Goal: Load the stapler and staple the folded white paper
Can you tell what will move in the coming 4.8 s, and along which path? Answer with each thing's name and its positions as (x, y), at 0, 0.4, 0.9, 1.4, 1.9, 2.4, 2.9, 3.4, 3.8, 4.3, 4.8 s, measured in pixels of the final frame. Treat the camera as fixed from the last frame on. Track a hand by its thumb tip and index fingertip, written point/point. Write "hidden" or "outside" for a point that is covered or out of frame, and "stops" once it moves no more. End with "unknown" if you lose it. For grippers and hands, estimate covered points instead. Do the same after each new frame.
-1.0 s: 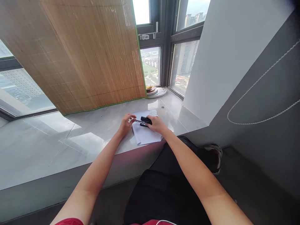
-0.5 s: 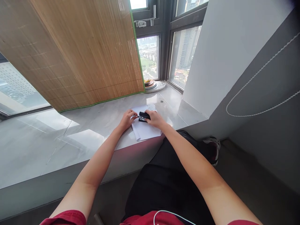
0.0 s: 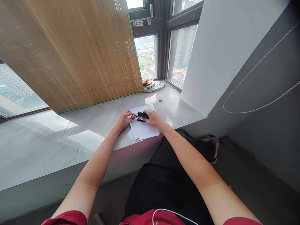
black stapler: (143, 117) (147, 116) (142, 122) (165, 106) (162, 107) (161, 107) (160, 107) (160, 107) (160, 108) (160, 108) (166, 104)
left hand: (135, 117)/(136, 117) (137, 119)/(135, 115) (139, 126)/(137, 116) (136, 109)/(135, 108) (137, 109)/(136, 110) (148, 115)/(148, 113) (154, 123)/(157, 115) stops
right hand: (144, 119)/(143, 116) (147, 119)/(144, 115) (142, 124)/(138, 120) (166, 107)/(162, 101) (162, 107)/(157, 103) (160, 107)/(155, 102) (161, 107)/(154, 104) (160, 109)/(154, 105) (160, 109)/(155, 106) (160, 110)/(154, 107) (168, 106)/(166, 99)

